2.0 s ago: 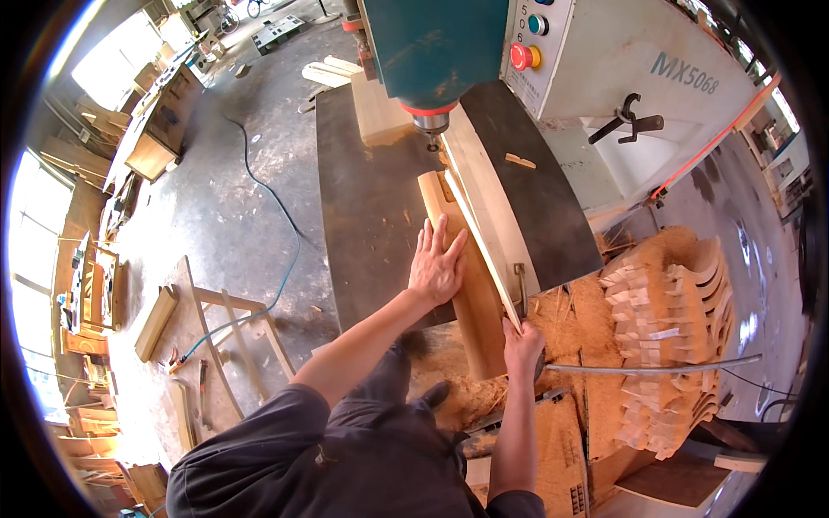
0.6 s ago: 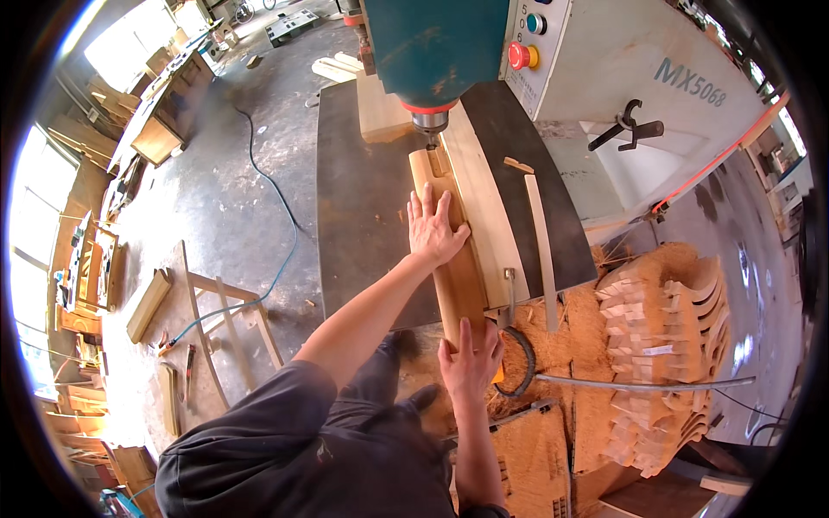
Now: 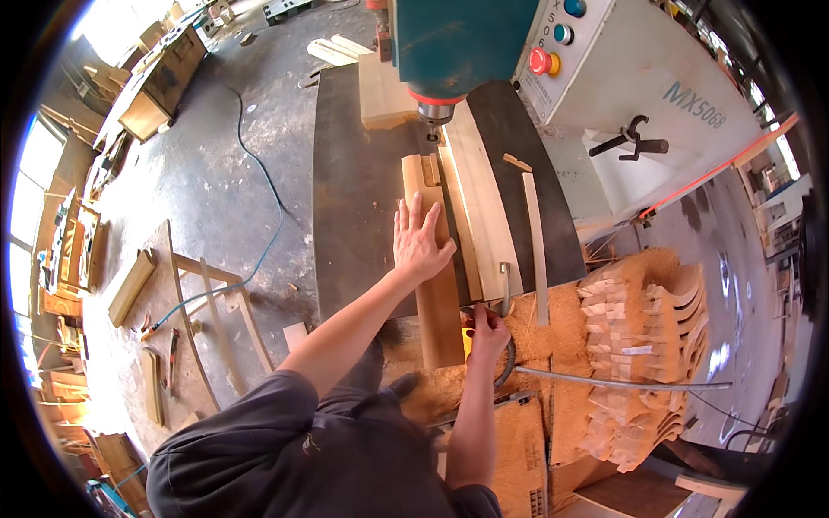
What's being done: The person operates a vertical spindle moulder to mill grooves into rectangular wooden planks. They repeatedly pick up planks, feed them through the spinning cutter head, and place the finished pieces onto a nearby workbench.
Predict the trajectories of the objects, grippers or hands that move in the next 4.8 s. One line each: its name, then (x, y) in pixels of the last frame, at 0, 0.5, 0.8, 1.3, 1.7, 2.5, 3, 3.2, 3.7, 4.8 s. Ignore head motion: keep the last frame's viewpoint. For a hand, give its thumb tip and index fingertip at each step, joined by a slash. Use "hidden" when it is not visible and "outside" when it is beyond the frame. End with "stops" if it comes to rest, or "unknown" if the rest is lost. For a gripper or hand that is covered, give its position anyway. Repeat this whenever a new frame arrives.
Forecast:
curved brown wooden plank: (433, 262) (425, 266) (438, 262) (437, 262) (440, 264) (450, 263) (450, 262) (453, 262) (446, 246) (444, 228)
thin pale wooden strip: (536, 246) (536, 246) (536, 246) (535, 243) (503, 253) (475, 266) (468, 248) (471, 235) (465, 217) (465, 217)
left hand: (448, 242)/(436, 203) (440, 250)/(426, 209) (456, 244)/(438, 204) (471, 243)/(459, 211) (467, 240)/(461, 212) (469, 239)/(455, 208) (470, 241)/(459, 209) (471, 242)/(462, 210) (468, 226)/(457, 196) (462, 219)/(456, 189)
right hand: (477, 305)/(479, 303) (474, 307)/(483, 291) (481, 307)/(484, 311) (544, 299)/(551, 302) (521, 334)/(526, 335) (490, 347)/(495, 329) (490, 329)/(487, 315) (487, 307)/(484, 294) (443, 331)/(461, 306) (438, 307)/(455, 279)

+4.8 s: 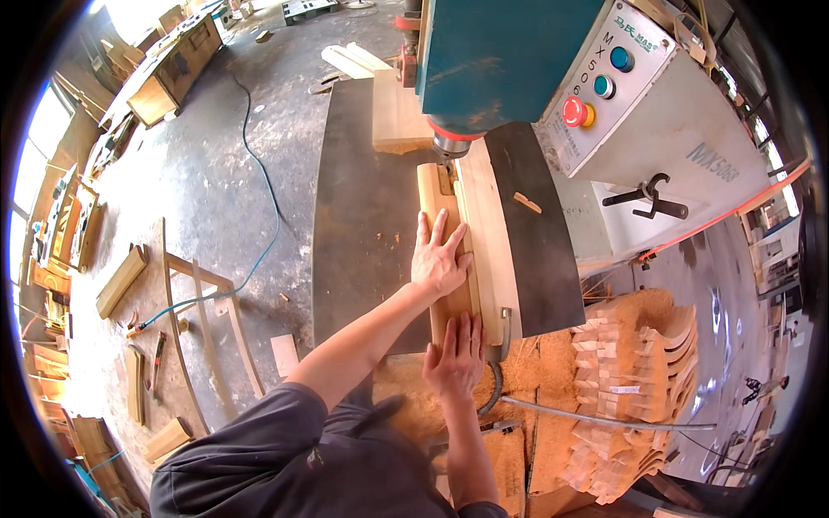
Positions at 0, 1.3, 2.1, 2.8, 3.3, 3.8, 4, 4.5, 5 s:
curved brown wooden plank: (448, 265) (446, 236) (452, 277) (362, 310) (234, 308) (227, 313) (224, 323) (224, 343) (233, 324)
thin pale wooden strip: (473, 256) (473, 256) (473, 256) (473, 256) (463, 249) (468, 253) (538, 253) (530, 245) (512, 264)
thin pale wooden strip: (470, 253) (470, 253) (470, 253) (470, 253) (458, 251) (464, 255) (534, 253) (527, 246) (509, 265)
left hand: (467, 256)/(463, 225) (465, 228)/(462, 201) (470, 269)/(466, 239) (354, 288)/(358, 284) (232, 294)/(238, 288) (220, 300)/(227, 296) (217, 313)/(224, 308) (214, 333)/(220, 325) (226, 320)/(241, 314)
right hand: (435, 344)/(454, 318) (434, 315)/(452, 289) (439, 360)/(458, 331) (413, 369)/(447, 349) (477, 324)/(486, 310) (487, 327)/(496, 322) (535, 329)/(543, 321) (541, 297)/(545, 294) (322, 411)/(319, 379)

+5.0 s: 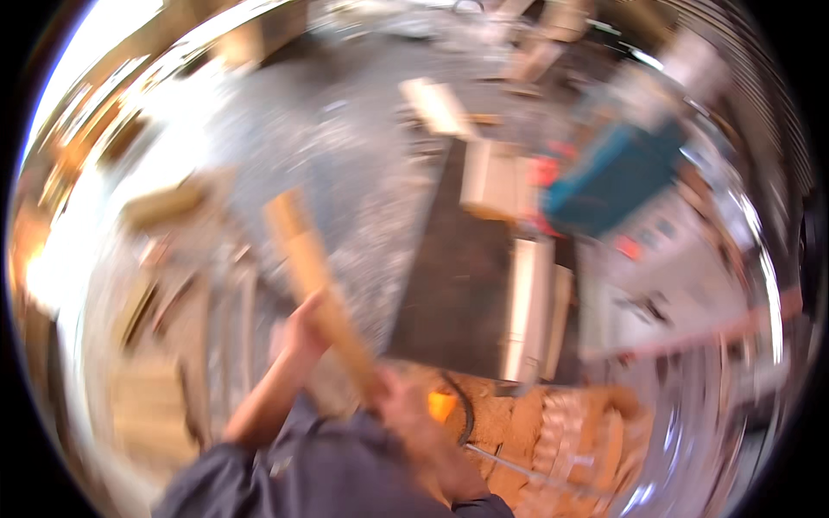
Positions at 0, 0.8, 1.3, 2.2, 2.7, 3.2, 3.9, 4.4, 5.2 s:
curved brown wooden plank: (321, 298) (240, 312) (232, 305) (177, 302) (153, 397) (143, 399) stops
curved brown wooden plank: (166, 207) (166, 207) (166, 207) (166, 207) (166, 207) (166, 207) (172, 201) (167, 213) (389, 316)
left hand: (308, 291)/(321, 291) (190, 270)/(195, 271) (186, 288)/(182, 278) (179, 302)/(176, 297) (149, 382)/(138, 404) (142, 362)/(128, 362) (197, 189)/(198, 175) (195, 213)/(197, 202) (335, 332)/(358, 311)
right hand: (371, 396)/(375, 369) (327, 355)/(325, 334) (329, 331)/(328, 318) (249, 323)/(237, 307) (237, 334)/(227, 323) (266, 324)/(260, 315) (318, 361)/(321, 351) (310, 355)/(315, 340) (384, 407)/(394, 394)

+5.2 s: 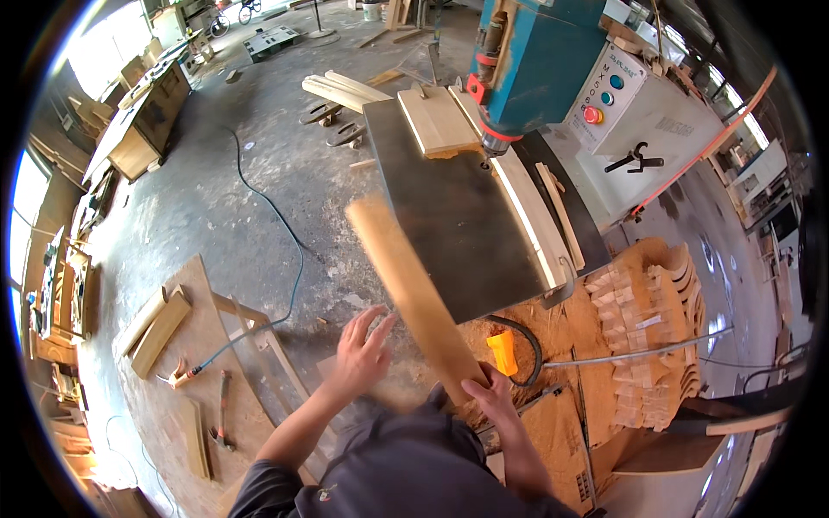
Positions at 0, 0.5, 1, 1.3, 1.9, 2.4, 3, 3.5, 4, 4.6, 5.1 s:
curved brown wooden plank: (417, 300) (473, 288) (481, 272) (470, 272) (372, 222) (370, 187) (372, 166) (344, 188) (354, 208) (453, 226) (459, 201)
orange air blow gun with blue hose: (180, 376) (180, 376) (185, 382) (173, 308) (271, 216) (394, 135) (320, 171) (158, 310) hidden hidden hidden
left hand: (380, 345)/(389, 314) (279, 333)/(281, 333) (194, 373)/(193, 381) (191, 315)/(191, 313) (353, 193)/(353, 189) (389, 170)/(393, 164) (323, 202)/(327, 203) (171, 311)/(170, 316) (177, 397)/(170, 404) (400, 184)/(412, 168) (432, 172)/(441, 162)
right hand: (463, 382)/(464, 365) (515, 348)/(529, 328) (498, 338)/(522, 298) (481, 356)/(482, 323) (370, 316)/(406, 276) (324, 260)/(376, 242) (334, 241)/(380, 219) (377, 254)/(383, 218) (385, 270)/(398, 227) (457, 271)/(473, 255) (464, 245)/(482, 235)

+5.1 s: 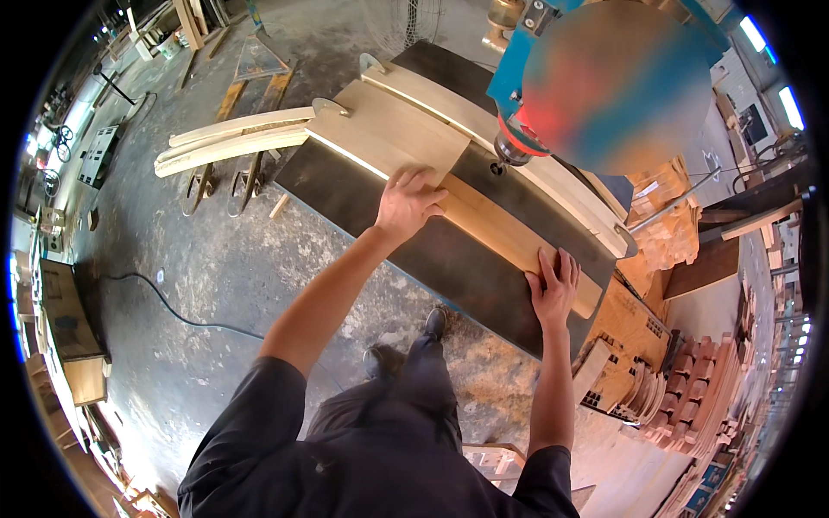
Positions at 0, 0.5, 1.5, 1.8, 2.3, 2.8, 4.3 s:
curved brown wooden plank: (514, 241) (521, 228) (527, 212) (528, 213) (529, 210) (529, 204) (532, 199)
left hand: (438, 211)/(444, 194) (449, 200)/(455, 174) (456, 187)/(470, 162) (459, 186)/(469, 163) (458, 185)/(472, 161) (461, 181)/(476, 158) (466, 175)/(481, 152)

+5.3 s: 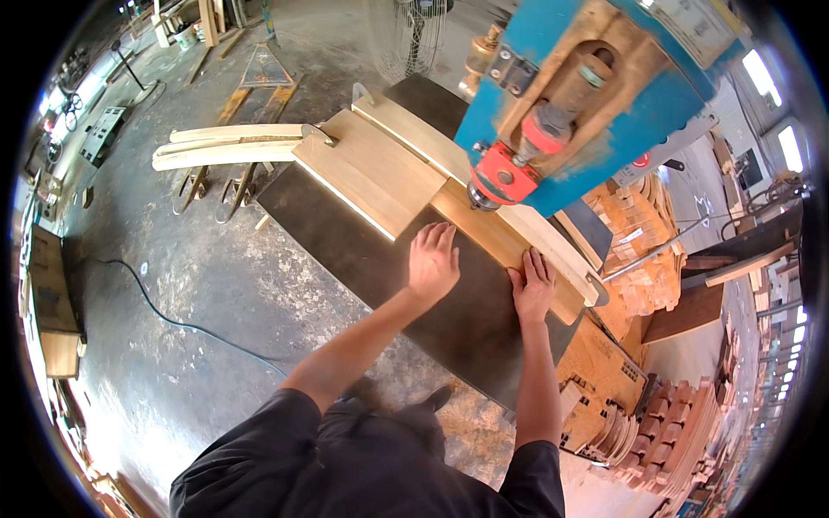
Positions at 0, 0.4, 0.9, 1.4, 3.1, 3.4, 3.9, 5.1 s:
curved brown wooden plank: (506, 249) (503, 254) (502, 249) (505, 251) (519, 265) (520, 265) (522, 267) (564, 311)
left hand: (454, 251)/(452, 226) (479, 240)/(450, 223) (476, 236)/(448, 220) (479, 237)/(451, 223) (492, 246)/(465, 234) (494, 247)/(467, 235) unknown
right hand: (513, 270)/(528, 253) (508, 275)/(518, 252) (529, 294)/(523, 267) (530, 295)/(524, 268) (574, 317)/(560, 312) (575, 318)/(562, 315) (578, 321)/(565, 317) (600, 359)/(593, 345)

